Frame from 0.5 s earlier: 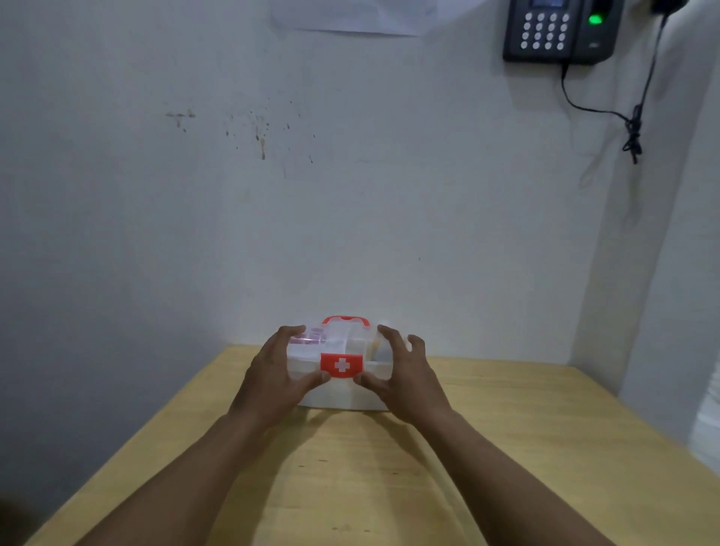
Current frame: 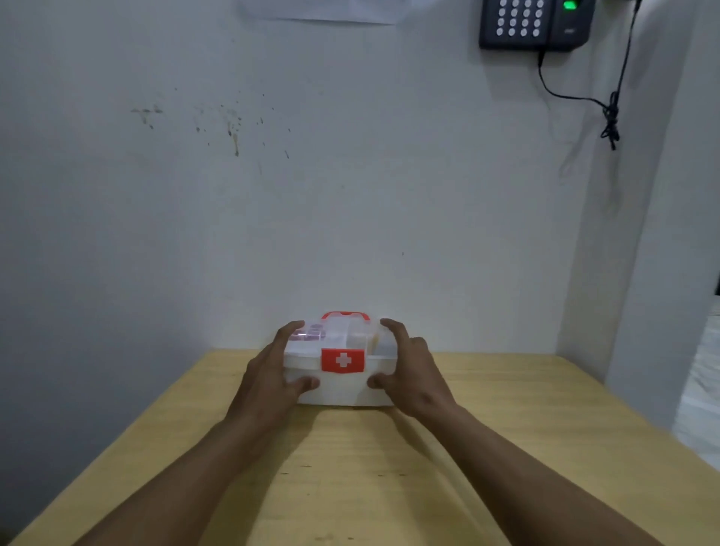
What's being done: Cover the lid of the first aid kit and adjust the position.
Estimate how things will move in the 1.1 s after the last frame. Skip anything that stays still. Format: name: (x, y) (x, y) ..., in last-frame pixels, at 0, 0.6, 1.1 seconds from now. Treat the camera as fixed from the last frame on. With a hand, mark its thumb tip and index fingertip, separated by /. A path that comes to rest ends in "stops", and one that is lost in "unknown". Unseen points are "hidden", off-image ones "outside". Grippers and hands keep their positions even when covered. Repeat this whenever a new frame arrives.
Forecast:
white first aid kit with red latch: (342, 360) (420, 346) (424, 346)
left hand: (319, 380)/(305, 325) (397, 363)/(381, 309) (389, 369)/(375, 305)
right hand: (373, 377)/(383, 319) (443, 361)/(452, 309) (458, 371)/(473, 296)

